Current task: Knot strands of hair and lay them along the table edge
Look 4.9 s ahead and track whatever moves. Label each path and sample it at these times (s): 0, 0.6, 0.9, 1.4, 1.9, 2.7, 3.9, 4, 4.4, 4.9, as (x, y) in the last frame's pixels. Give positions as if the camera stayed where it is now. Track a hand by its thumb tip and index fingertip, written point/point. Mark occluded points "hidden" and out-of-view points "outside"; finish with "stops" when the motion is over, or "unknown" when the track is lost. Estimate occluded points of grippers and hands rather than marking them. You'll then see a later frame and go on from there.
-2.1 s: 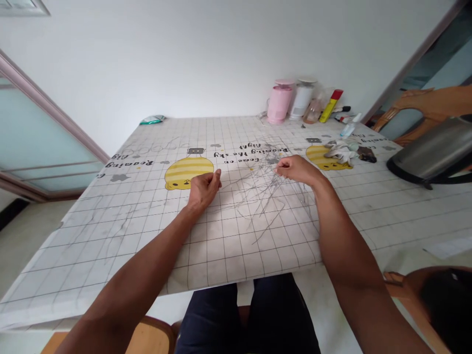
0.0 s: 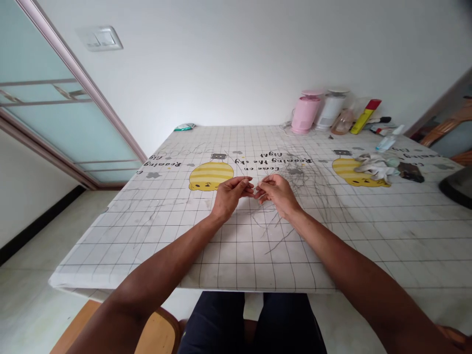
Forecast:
left hand: (251, 179)/(252, 180) (251, 180)/(253, 180) (250, 179)/(251, 179) (249, 177)/(250, 180) (251, 178)/(253, 184) (246, 187)/(250, 184) (252, 193)/(256, 190) (250, 193)/(255, 188) (252, 191)/(253, 195) (247, 192)/(249, 199)
right hand: (255, 182)/(265, 181) (259, 187)/(260, 181) (259, 188)/(261, 180) (261, 189)/(259, 181) (262, 190)/(258, 181) (262, 189)/(253, 187) (263, 192)/(257, 196) (263, 193)/(257, 196) (262, 194)/(255, 197) (257, 188)/(252, 191)

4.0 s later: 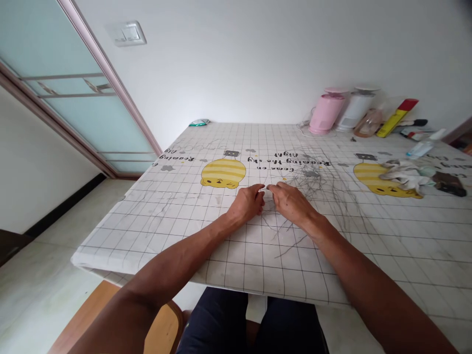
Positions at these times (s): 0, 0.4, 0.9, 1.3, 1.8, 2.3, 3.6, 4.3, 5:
left hand: (263, 193)/(268, 188) (264, 191)/(266, 195) (260, 192)/(261, 199) (274, 195)/(270, 208) (276, 200)/(271, 210) (258, 183)/(261, 193) (266, 186)/(265, 191) (264, 186)/(267, 187) (269, 187)/(265, 193)
right hand: (276, 194)/(269, 197) (275, 195)/(267, 198) (270, 189)/(265, 191) (271, 189)/(268, 188) (276, 180)/(269, 186) (263, 191)/(267, 201) (269, 185)/(264, 186) (273, 182)/(270, 184) (278, 175)/(270, 183)

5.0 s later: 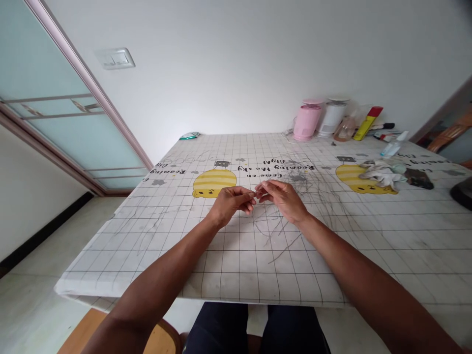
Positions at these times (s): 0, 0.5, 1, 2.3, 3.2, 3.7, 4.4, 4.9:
thin gray hair strand: (257, 195) (258, 199) (251, 193) (248, 193) (252, 193) (242, 178) (222, 154) (219, 156)
left hand: (257, 194)/(254, 200) (255, 200)/(254, 203) (249, 190)/(248, 194) (247, 187)/(247, 190) (250, 185)/(249, 191) (231, 185)/(233, 190) (234, 187)/(234, 192) (236, 189)/(234, 192)
right hand: (264, 182)/(257, 190) (269, 179)/(262, 185) (258, 186)/(258, 196) (253, 195)/(251, 196) (257, 187)/(261, 195) (249, 176)/(258, 182) (228, 158)/(230, 156) (227, 159)/(228, 161)

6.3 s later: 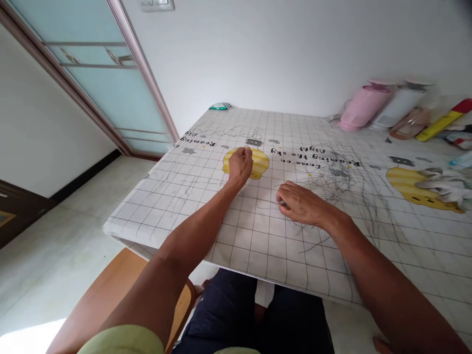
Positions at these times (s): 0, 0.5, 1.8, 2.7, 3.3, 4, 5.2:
thin gray hair strand: (249, 153) (247, 152) (248, 157) (295, 169) (289, 178) stops
left hand: (248, 146)/(253, 157) (246, 142)/(248, 151) (241, 140)/(242, 148) (287, 167)/(286, 161) (285, 171)/(287, 166) (280, 178)/(285, 171) (283, 181)/(290, 176)
right hand: (281, 204)/(283, 208) (282, 201)/(285, 205) (301, 184)/(309, 187) (313, 163)/(319, 165) (293, 175)/(294, 168) (291, 181)/(286, 168) (299, 186)/(285, 183)

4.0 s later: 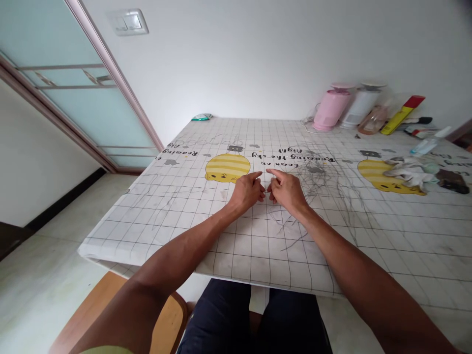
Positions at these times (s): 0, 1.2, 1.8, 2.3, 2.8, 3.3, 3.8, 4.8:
left hand: (259, 180)/(263, 173) (262, 182)/(268, 177) (261, 185)/(261, 192) (260, 183)/(259, 192) (258, 174)/(261, 183) (259, 177)/(266, 178) unknown
right hand: (269, 181)/(263, 170) (278, 185)/(265, 185) (270, 185)/(266, 184) (269, 182)/(274, 194) (266, 182)/(263, 181) (271, 186)/(261, 172) (271, 187)/(261, 176) (268, 184)/(261, 180)

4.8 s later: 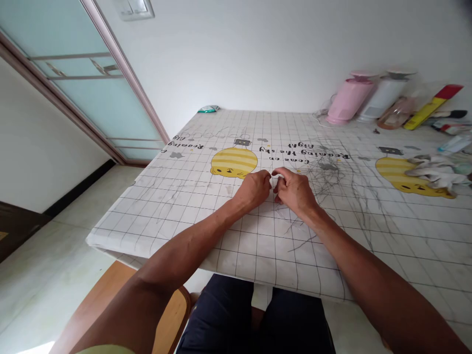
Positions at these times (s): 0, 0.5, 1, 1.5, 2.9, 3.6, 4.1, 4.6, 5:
thin gray hair strand: (272, 177) (273, 179) (282, 182) (280, 186) (276, 161) (256, 139) (254, 135) stops
left hand: (267, 181)/(273, 184) (268, 181)/(275, 187) (280, 188)/(284, 194) (280, 191)/(281, 196) (257, 164)/(254, 177) (262, 170)/(262, 177) (261, 171)/(262, 176) (256, 172)/(262, 173) (254, 172)/(262, 173)
right hand: (276, 181)/(269, 177) (276, 183)/(271, 180) (285, 172)/(277, 169) (288, 165)/(277, 170) (283, 155)/(285, 163) (259, 138)/(262, 141) (257, 134)/(259, 139) (295, 152)/(299, 156) (328, 170)/(328, 179)

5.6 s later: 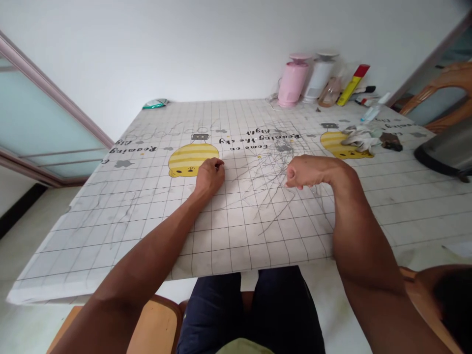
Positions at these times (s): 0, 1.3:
thin gray hair strand: (284, 186) (291, 162)
right hand: (287, 188)/(295, 188) (294, 163)/(303, 164)

